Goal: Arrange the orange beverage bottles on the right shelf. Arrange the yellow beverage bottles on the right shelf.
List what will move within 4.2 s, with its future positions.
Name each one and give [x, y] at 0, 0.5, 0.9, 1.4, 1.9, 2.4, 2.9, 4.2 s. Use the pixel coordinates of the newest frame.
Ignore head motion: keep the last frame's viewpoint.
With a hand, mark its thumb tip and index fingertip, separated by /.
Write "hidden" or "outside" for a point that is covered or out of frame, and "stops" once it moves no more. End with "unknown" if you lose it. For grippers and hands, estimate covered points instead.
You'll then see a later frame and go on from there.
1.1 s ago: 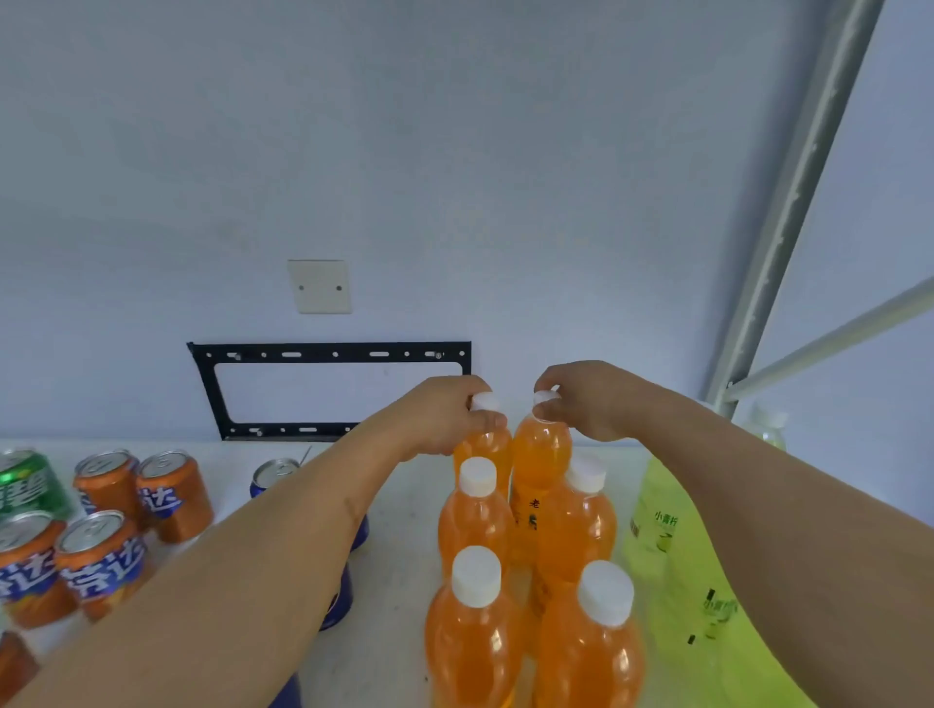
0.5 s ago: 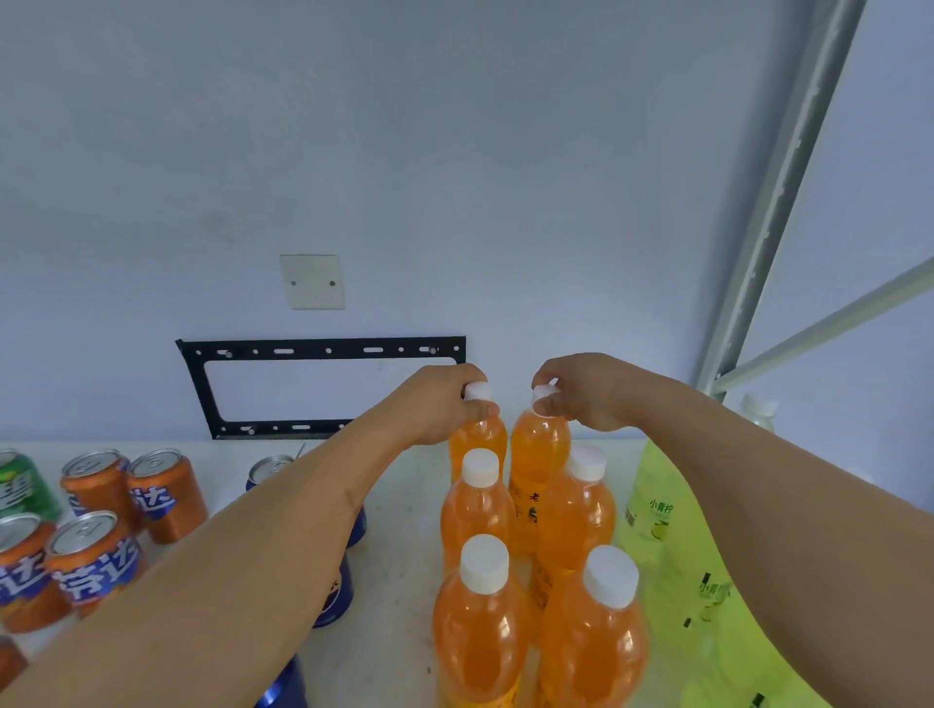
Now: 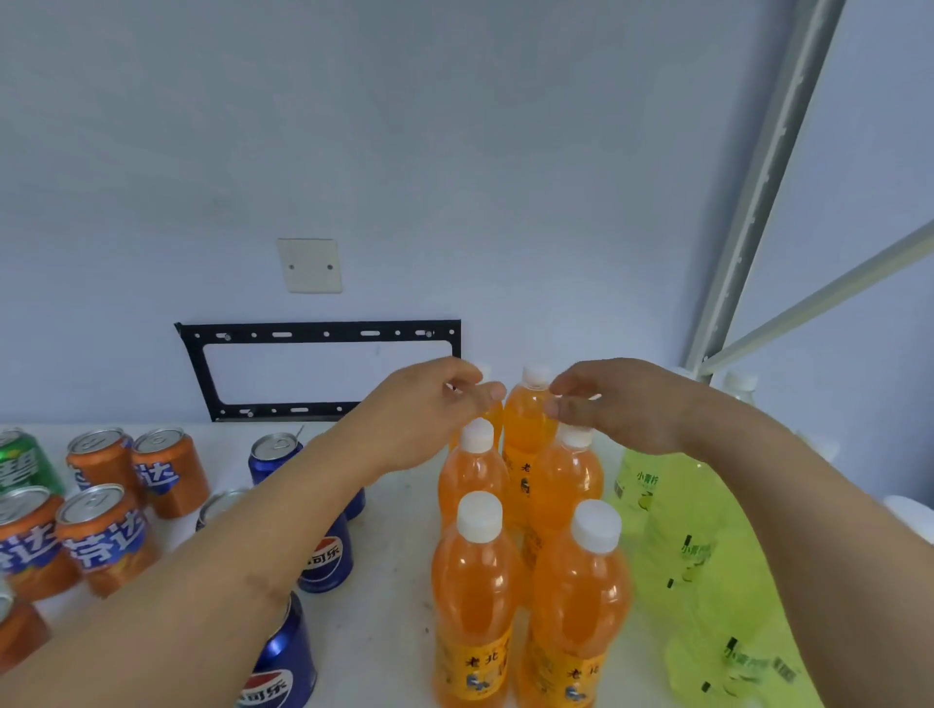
orange soda bottle: [476, 606] [476, 606] [475, 608] [477, 594] [476, 620] outside stops
orange soda bottle: [578, 613] [578, 613] [578, 617] [571, 585] [572, 575] [573, 625] stops
yellow-green soda bottle: [639, 482] [639, 482] [639, 482] [639, 482] [639, 482] [639, 482] [639, 482] [649, 413]
yellow-green soda bottle: [737, 394] [737, 394] [737, 394] [737, 394] [737, 394] [737, 394] hidden [718, 433]
left hand: [499, 383]/[486, 366] [502, 447]/[499, 418] [524, 539]/[503, 502] [521, 631]/[464, 548] [504, 649]/[466, 571] outside [726, 446]/[682, 414] [681, 387]/[650, 379]
right hand: [542, 398]/[548, 385] [563, 442]/[565, 416] [543, 627]/[569, 498] outside/[566, 622] outside/[567, 642] outside [821, 437]/[805, 394] [721, 386]/[717, 374]

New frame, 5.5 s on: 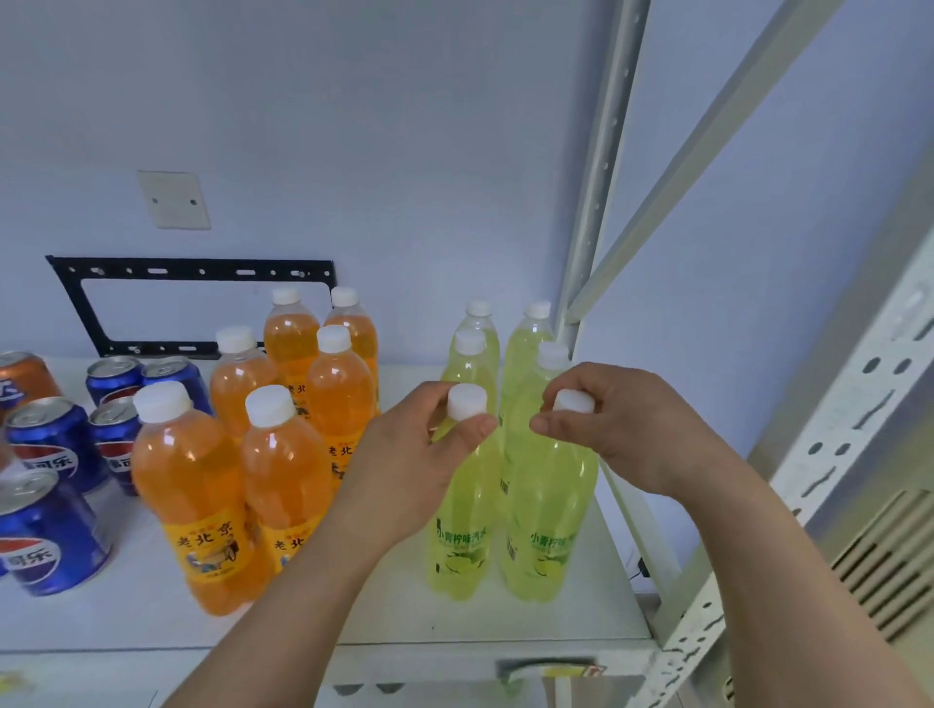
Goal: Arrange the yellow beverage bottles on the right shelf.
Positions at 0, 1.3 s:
left hand: [496, 416]/[479, 395] [483, 536]/[448, 487]
right hand: [527, 419]/[542, 407] [501, 580]/[545, 522]

